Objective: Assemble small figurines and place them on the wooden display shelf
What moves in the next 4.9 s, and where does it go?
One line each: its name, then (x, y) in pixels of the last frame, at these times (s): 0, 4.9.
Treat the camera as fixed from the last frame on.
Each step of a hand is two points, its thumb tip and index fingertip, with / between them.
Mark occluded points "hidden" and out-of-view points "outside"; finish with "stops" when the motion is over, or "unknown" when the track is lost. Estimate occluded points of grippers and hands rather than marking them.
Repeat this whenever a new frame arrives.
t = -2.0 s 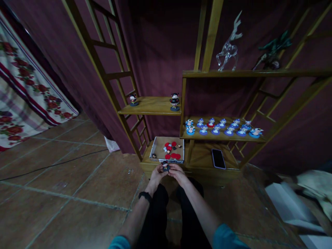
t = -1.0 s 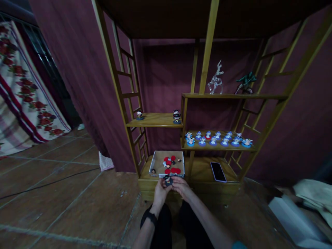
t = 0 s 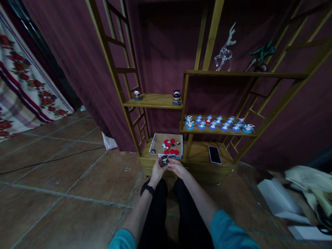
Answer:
black-haired figurine on dark base: (164, 160) (132, 94)
left hand: (169, 166)/(164, 160) (135, 103)/(130, 95)
right hand: (168, 165)/(167, 159) (184, 173)/(178, 173)

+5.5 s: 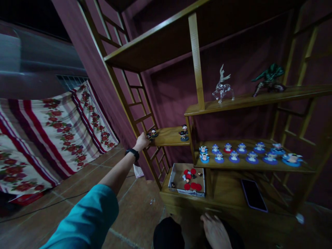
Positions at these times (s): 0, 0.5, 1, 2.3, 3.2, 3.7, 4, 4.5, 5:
white-haired figurine: hidden hidden hidden (182, 178) (189, 169) (189, 170) (187, 170) stops
left hand: (150, 142)/(147, 136) (150, 142)/(144, 134) (171, 189)/(172, 183) (171, 172)/(171, 170) (186, 184)/(186, 181) (185, 174)/(185, 172) stops
right hand: (209, 223)/(201, 220) (209, 223)/(202, 220) (206, 220)/(200, 219) (183, 180)/(182, 177) (190, 170)/(192, 168) (189, 169)/(189, 168) (188, 170)/(188, 168) (187, 171)/(187, 168) (186, 173)/(184, 169)

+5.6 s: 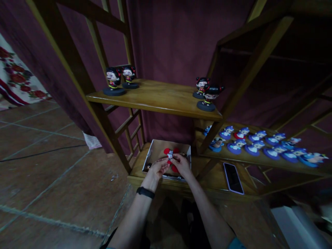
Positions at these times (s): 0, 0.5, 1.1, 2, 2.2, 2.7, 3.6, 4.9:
white-haired figurine: (170, 156) (169, 159) (166, 160) (167, 168) (167, 172) (161, 137) (198, 200) (198, 208)
red round base: (169, 162) (169, 164) (167, 164) (166, 172) (166, 176) (161, 145) (187, 197) (187, 206)
left hand: (168, 159)/(168, 159) (166, 161)/(166, 161) (164, 162)/(164, 160) (173, 178)/(168, 167) (173, 182)/(168, 172) (181, 165)/(164, 139) (211, 227)/(193, 197) (193, 235)/(202, 213)
right hand: (172, 160)/(171, 156) (171, 161)/(168, 158) (172, 161)/(169, 158) (172, 173)/(170, 168) (178, 181)/(174, 174) (196, 199)/(189, 190) (218, 220)/(200, 191) (198, 219)/(191, 195)

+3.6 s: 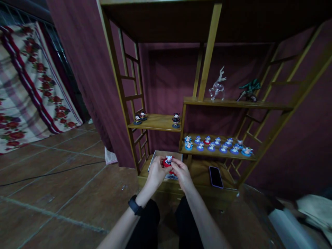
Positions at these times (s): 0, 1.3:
left hand: (172, 167)/(167, 160) (167, 173)/(170, 165)

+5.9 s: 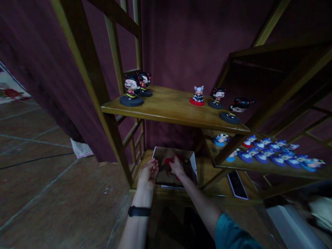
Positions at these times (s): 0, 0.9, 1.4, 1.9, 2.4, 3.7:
red round base: (167, 162) (161, 165) (163, 162) (171, 167) (173, 170) (177, 169)
small figurine in black-and-white dress: hidden (173, 158) (178, 164) (184, 164) (186, 167) (187, 166)
left hand: (156, 163)/(154, 160) (162, 166)/(159, 162) (164, 165)/(164, 161) (172, 170)/(172, 165) (178, 178)/(179, 174) (181, 173)/(177, 171)

